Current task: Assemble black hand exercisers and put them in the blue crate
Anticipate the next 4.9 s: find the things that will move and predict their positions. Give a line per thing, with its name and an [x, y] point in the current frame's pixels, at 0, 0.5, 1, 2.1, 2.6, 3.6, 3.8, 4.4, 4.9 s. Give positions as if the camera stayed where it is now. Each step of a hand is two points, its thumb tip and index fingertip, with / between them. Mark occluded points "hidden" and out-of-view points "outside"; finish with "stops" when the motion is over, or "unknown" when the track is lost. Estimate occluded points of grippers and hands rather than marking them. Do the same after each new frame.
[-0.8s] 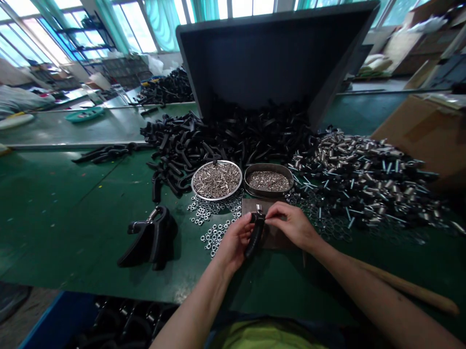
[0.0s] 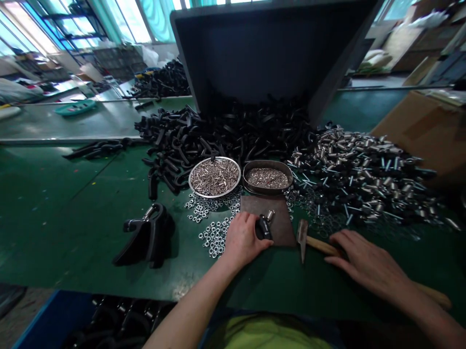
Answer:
wooden-handled hammer: [357, 262] [324, 247] [337, 250] [360, 250] stops
black hand exerciser with spring: [264, 228] [263, 227] [264, 226] [284, 244] [277, 249] [270, 250] [268, 249] [265, 258] [262, 254]
black hooked plastic handle: hidden hidden hidden [168, 183] [253, 224] [252, 233] [248, 237] [249, 245] [254, 252]
left hand: [270, 242]/[260, 221] [272, 243]/[261, 220] [272, 243]/[259, 220] [169, 168]/[166, 169] [274, 246]/[262, 222] [278, 260]/[258, 210] [277, 261]/[253, 216] [274, 272]/[257, 222] [274, 275]/[261, 229]
right hand: [325, 250]/[328, 244] [304, 228]/[291, 218] [310, 235]/[300, 224] [277, 230]/[276, 226] [282, 226]/[275, 226] [270, 234]/[262, 244] [264, 226]/[265, 239] [259, 240]/[255, 245] [263, 247]/[262, 247]

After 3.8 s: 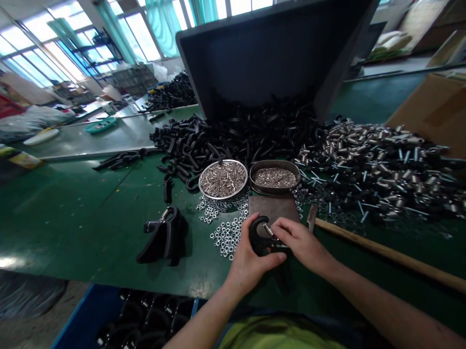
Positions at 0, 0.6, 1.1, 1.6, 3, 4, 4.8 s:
wooden-handled hammer: [376, 247] [376, 247] [376, 247] [376, 247] [376, 247] [359, 231] [328, 250]
black hand exerciser with spring: [277, 247] [273, 256] [270, 253] [270, 234] [274, 236] stops
black hooked plastic handle: [256, 236] [258, 243] [263, 251] [256, 238] [255, 244] [260, 223] [256, 227]
left hand: [285, 258]/[260, 216] [282, 269]/[263, 221] [283, 272]/[268, 227] [232, 191]/[229, 187] [265, 222]/[262, 224] [265, 233]/[267, 229] [260, 236]/[258, 225]
right hand: [270, 225]/[272, 237] [265, 238]/[263, 243] [271, 245]/[270, 246] [253, 193]/[254, 196] [268, 207]/[262, 203] [322, 217]/[313, 206] [303, 237]/[288, 220]

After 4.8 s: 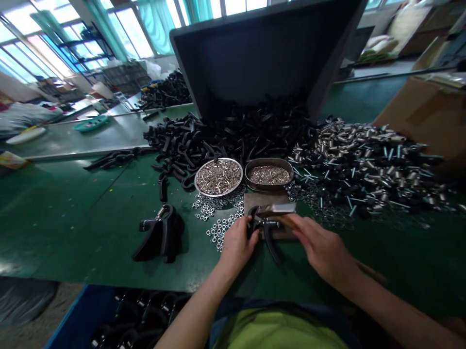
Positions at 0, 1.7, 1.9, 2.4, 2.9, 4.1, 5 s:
wooden-handled hammer: [317, 239] [319, 231] [319, 231] [319, 231] [319, 231] [325, 191] [309, 232]
black hooked plastic handle: [251, 223] [252, 229] [252, 229] [252, 230] [253, 232] [252, 235] [257, 223]
left hand: [255, 232]/[253, 220] [259, 177]/[260, 175] [262, 174]/[261, 175] [245, 212]/[241, 215] [263, 216]/[260, 216] [268, 218]/[263, 218] [258, 229]/[254, 224]
right hand: [295, 230]/[282, 215] [278, 173]/[274, 173] [273, 184]/[273, 182] [268, 201]/[267, 204] [266, 202]/[263, 201] [311, 213]/[303, 185] [308, 233]/[294, 209]

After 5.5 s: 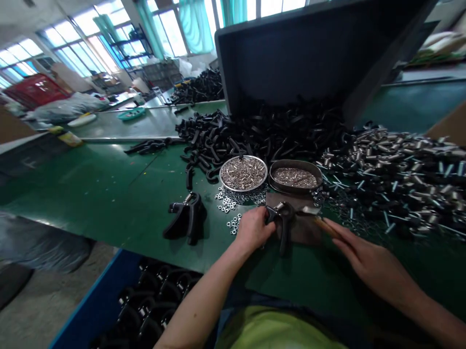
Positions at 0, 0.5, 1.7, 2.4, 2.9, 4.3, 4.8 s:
wooden-handled hammer: [346, 239] [373, 253] [402, 270] stops
black hand exerciser with spring: [282, 223] [183, 215] stops
black hooked plastic handle: [270, 216] [173, 222] hidden hidden hidden hidden hidden
black exerciser handle: hidden hidden [261, 167] [251, 216] [273, 234] [287, 243] [299, 247]
metal coil spring: hidden hidden hidden [322, 211] [306, 235] [296, 230] [305, 228]
left hand: [270, 222]/[267, 220] [179, 205]/[174, 205] [264, 175]/[263, 164] [243, 216]/[252, 212] [298, 237]/[294, 231] [307, 248]/[297, 241] [300, 218]/[310, 242]
right hand: [335, 242]/[324, 219] [371, 261]/[364, 245] [328, 159]/[326, 165] [320, 213]/[316, 209] [300, 237]/[296, 233] [350, 227]/[348, 229] [312, 232]/[310, 235]

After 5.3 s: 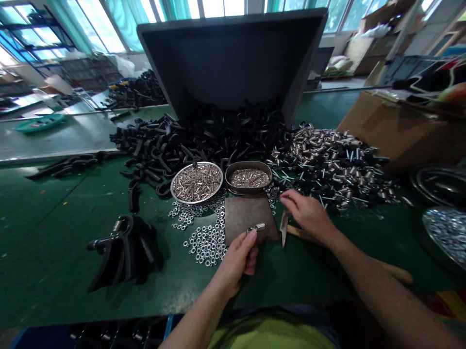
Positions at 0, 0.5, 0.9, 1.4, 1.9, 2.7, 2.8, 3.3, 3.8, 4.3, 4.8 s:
black exerciser handle: [249, 244] [235, 244] [239, 244] [233, 240] [234, 224] [244, 228] [243, 228] [243, 229] [244, 228] [246, 229] [229, 235]
metal coil spring: [258, 227] [226, 220] [233, 216] [228, 217] [233, 208] [247, 215] [245, 215] [247, 215] [248, 215] [248, 215] [242, 210]
black-knobbed adjusting screw: hidden [292, 191] [251, 229] [249, 231] [241, 224] hidden hidden hidden hidden hidden hidden
left hand: [256, 231]/[259, 243] [230, 219]/[235, 228] [237, 222]/[241, 228] [235, 224]/[236, 232] [252, 229]/[230, 219] [253, 239]/[239, 221] [252, 240]/[239, 222] [252, 241]/[240, 222] [252, 241]/[244, 217] [251, 242]/[245, 216] [231, 214]/[232, 214]
right hand: [282, 200]/[279, 201] [288, 194]/[284, 188] [246, 229]/[247, 228] [249, 231]/[244, 221] [240, 210]/[242, 217] [213, 182]/[205, 181] [225, 186]/[220, 187] [240, 213]/[242, 218] [251, 188]/[251, 192] [256, 182]/[255, 184] [252, 187]/[251, 185]

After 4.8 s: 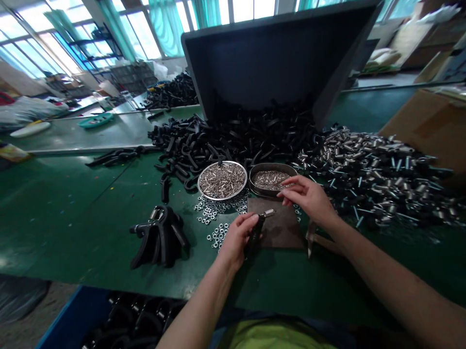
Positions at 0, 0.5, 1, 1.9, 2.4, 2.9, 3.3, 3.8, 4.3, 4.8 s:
wooden-handled hammer: [331, 247] [331, 247] [331, 247] [339, 231] [323, 248] [352, 253] [342, 245] stops
black exerciser handle: [255, 236] [261, 240] [265, 228] [269, 233] [268, 233] [271, 226] [290, 243] [287, 243] [282, 257] [283, 263]
metal coil spring: [269, 212] [265, 212] [272, 213] [276, 222] [276, 216] [275, 210] [286, 216] [281, 215] [279, 218] [272, 225]
black-knobbed adjusting screw: hidden [256, 222] hidden hidden hidden [279, 230] [294, 228] [296, 228] [303, 244] [296, 243]
black hooked plastic handle: hidden hidden hidden hidden hidden hidden [187, 182] [156, 170] [257, 229] [258, 232]
left hand: [258, 216]/[257, 216] [252, 217]/[261, 224] [279, 240]/[271, 218] [276, 248]/[265, 226] [276, 247]/[266, 225] [290, 240]/[266, 219] [194, 180]/[191, 181] [161, 171]/[155, 167] [287, 251]/[271, 228] [291, 255]/[271, 229]
right hand: [282, 191]/[280, 188] [271, 222]/[271, 225] [275, 221]/[275, 223] [330, 227]/[315, 215] [305, 232]/[292, 223] [310, 239]/[306, 218] [285, 225]/[283, 222] [283, 222]/[280, 221] [287, 233]/[278, 231] [283, 237]/[275, 238]

